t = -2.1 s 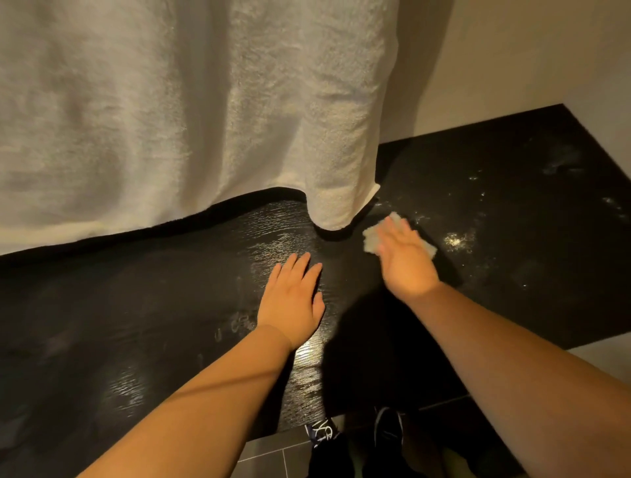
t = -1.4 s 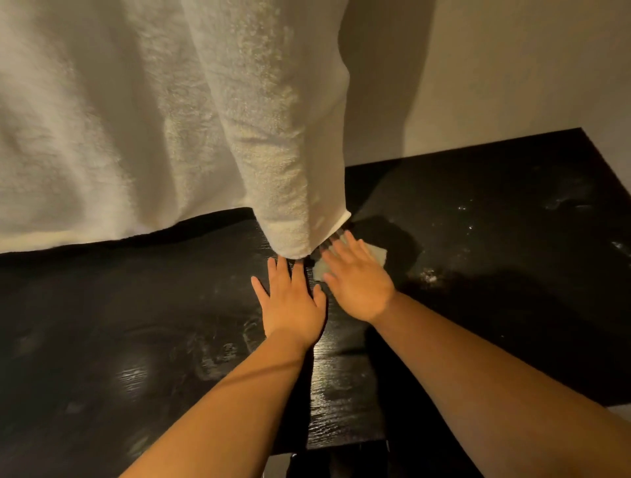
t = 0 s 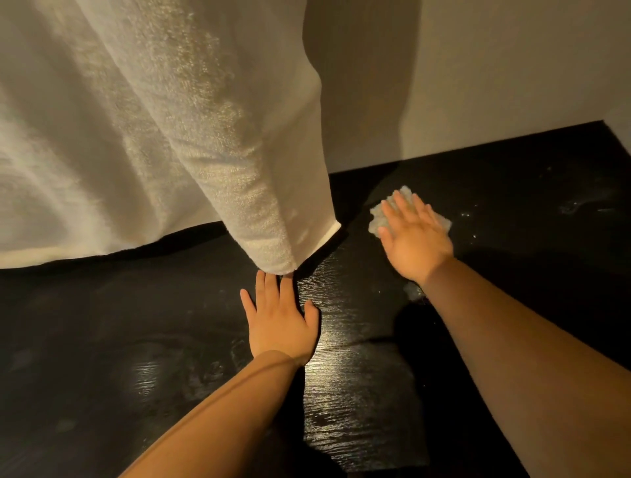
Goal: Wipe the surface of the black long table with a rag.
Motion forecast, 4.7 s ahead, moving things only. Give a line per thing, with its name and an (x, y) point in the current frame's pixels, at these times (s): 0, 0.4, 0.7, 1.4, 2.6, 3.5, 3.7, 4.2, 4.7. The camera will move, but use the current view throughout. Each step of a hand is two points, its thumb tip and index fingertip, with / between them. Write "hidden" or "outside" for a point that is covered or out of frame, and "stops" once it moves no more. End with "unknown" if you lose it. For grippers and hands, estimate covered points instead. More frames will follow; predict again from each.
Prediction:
small grey rag: (406, 213) (363, 236) (414, 203) (390, 203) (416, 184) (403, 206) (478, 192) (444, 234) (407, 279)
left hand: (308, 300)/(289, 271) (309, 300)/(292, 275) (307, 300)/(293, 267) (356, 266)/(343, 237) (357, 263)/(344, 228) stops
right hand: (386, 225)/(387, 200) (343, 247)/(340, 239) (400, 209)/(401, 188) (377, 209)/(373, 189) (397, 194)/(396, 169) (383, 219)/(384, 191) (459, 195)/(466, 174) (428, 242)/(431, 214) (396, 291)/(400, 264)

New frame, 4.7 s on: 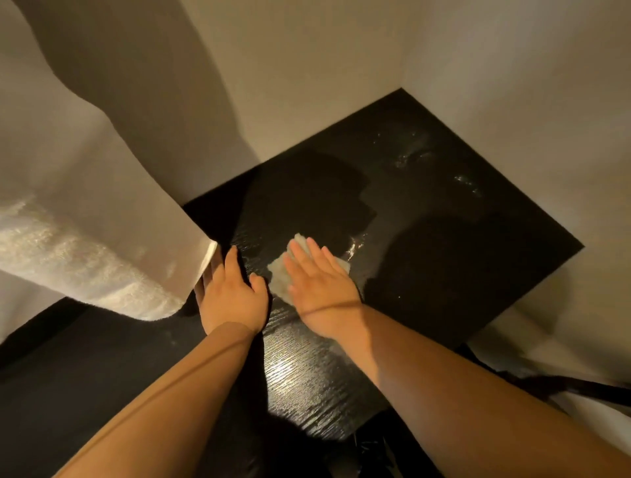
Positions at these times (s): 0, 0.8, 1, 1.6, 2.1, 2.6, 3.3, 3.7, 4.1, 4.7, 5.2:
small grey rag: (302, 268) (356, 253) (300, 320) (333, 354) (350, 362) (416, 322) (377, 331) (452, 264) (402, 270) (403, 249) (356, 241)
left hand: (251, 273)/(230, 247) (257, 274)/(240, 246) (262, 277)/(248, 248) (286, 304)/(275, 260) (327, 330)/(332, 300) (329, 332)/(335, 300) (335, 299)/(324, 265) (335, 298)/(325, 266) (333, 298)/(325, 268) (313, 260)/(309, 237) (316, 255)/(311, 220)
right hand: (295, 283)/(292, 257) (351, 258)/(349, 228) (295, 339)/(291, 309) (316, 381)/(320, 342) (347, 380)/(343, 349) (424, 330)/(427, 306) (368, 349)/(362, 315) (443, 275)/(449, 247) (394, 292)/(398, 260) (395, 263)/(393, 227) (347, 256)/(337, 228)

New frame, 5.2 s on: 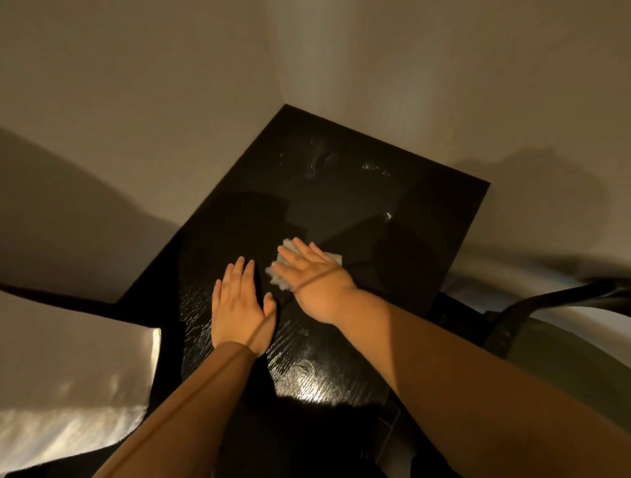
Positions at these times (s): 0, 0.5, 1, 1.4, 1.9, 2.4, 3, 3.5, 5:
small grey rag: (298, 263) (284, 252) (314, 231) (334, 206) (292, 237) (287, 223) (270, 206) (256, 209) (275, 143)
left hand: (267, 292)/(248, 262) (267, 294)/(249, 262) (266, 292)/(249, 262) (271, 277)/(247, 258) (289, 266)/(259, 254) (259, 249)/(231, 241) (262, 247)/(231, 239) (260, 238)/(222, 236) (256, 234)/(220, 232)
right hand: (295, 281)/(276, 258) (276, 268)/(264, 244) (313, 245)/(298, 217) (328, 220)/(316, 197) (299, 242)/(275, 227) (295, 232)/(265, 222) (282, 212)/(252, 198) (254, 218)/(235, 206) (269, 147)/(260, 135)

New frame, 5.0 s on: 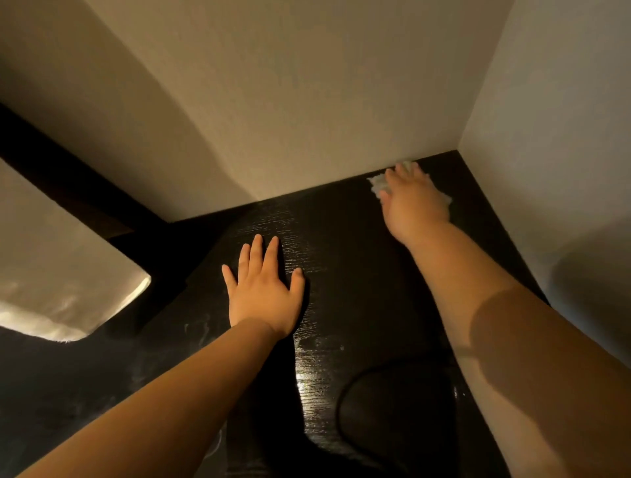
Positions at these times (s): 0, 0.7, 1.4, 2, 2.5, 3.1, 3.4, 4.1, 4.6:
small grey rag: (402, 185) (418, 170) (472, 259) (461, 274) (435, 229) (467, 263) (477, 312) (506, 326) (543, 442)
left hand: (296, 264)/(272, 234) (296, 264)/(272, 234) (301, 270)/(283, 243) (389, 295)/(373, 250) (389, 294)/(373, 249) (390, 293)/(374, 248) (387, 292)/(371, 249) (384, 295)/(371, 254) (403, 441)/(399, 373)
right hand: (390, 186)/(394, 166) (433, 184)/(420, 173) (490, 292)/(472, 249) (470, 286)/(457, 264) (444, 221)/(428, 221) (465, 256)/(465, 263) (474, 318)/(480, 329) (495, 331)/(502, 329) (538, 461)/(541, 448)

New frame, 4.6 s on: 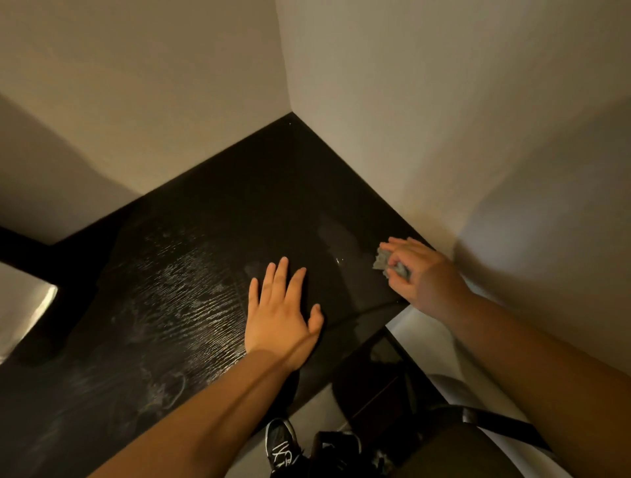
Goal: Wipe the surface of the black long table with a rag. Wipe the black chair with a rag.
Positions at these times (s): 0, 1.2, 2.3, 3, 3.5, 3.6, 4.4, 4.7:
small grey rag: (388, 262) (357, 220) (361, 270) (294, 309) (296, 321) (274, 346) outside outside
left hand: (316, 303)/(301, 268) (315, 301)/(298, 266) (302, 321)/(300, 286) (263, 361)/(265, 323) (231, 406)/(231, 361) (231, 406)/(231, 362) (259, 470)/(254, 418) outside
right hand: (390, 274)/(389, 266) (363, 232)/(354, 226) (374, 282)/(366, 263) (307, 313)/(297, 293) (310, 328)/(300, 306) (291, 357)/(274, 331) outside outside

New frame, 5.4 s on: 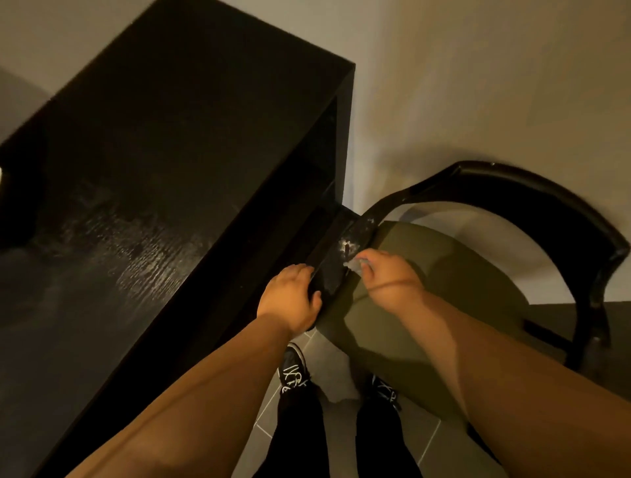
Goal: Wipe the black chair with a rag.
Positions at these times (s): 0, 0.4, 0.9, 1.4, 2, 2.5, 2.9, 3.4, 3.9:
small grey rag: (357, 264) (368, 246) (369, 208) (373, 211) (360, 214) (373, 206) (335, 253) (321, 273) (314, 292)
left hand: (318, 290)/(310, 263) (330, 288)/(317, 259) (332, 284)/(320, 256) (331, 283)/(316, 262) (332, 285)/(315, 266) (330, 284)/(313, 264) (331, 286)/(314, 263) (287, 290)/(291, 272) (232, 290)/(238, 276)
right hand: (364, 262)/(359, 259) (373, 243)/(369, 241) (373, 215)/(373, 196) (377, 214)/(377, 195) (370, 222)/(363, 202) (388, 226)/(379, 191) (359, 264)/(334, 240) (340, 289)/(323, 259) (312, 305)/(300, 277)

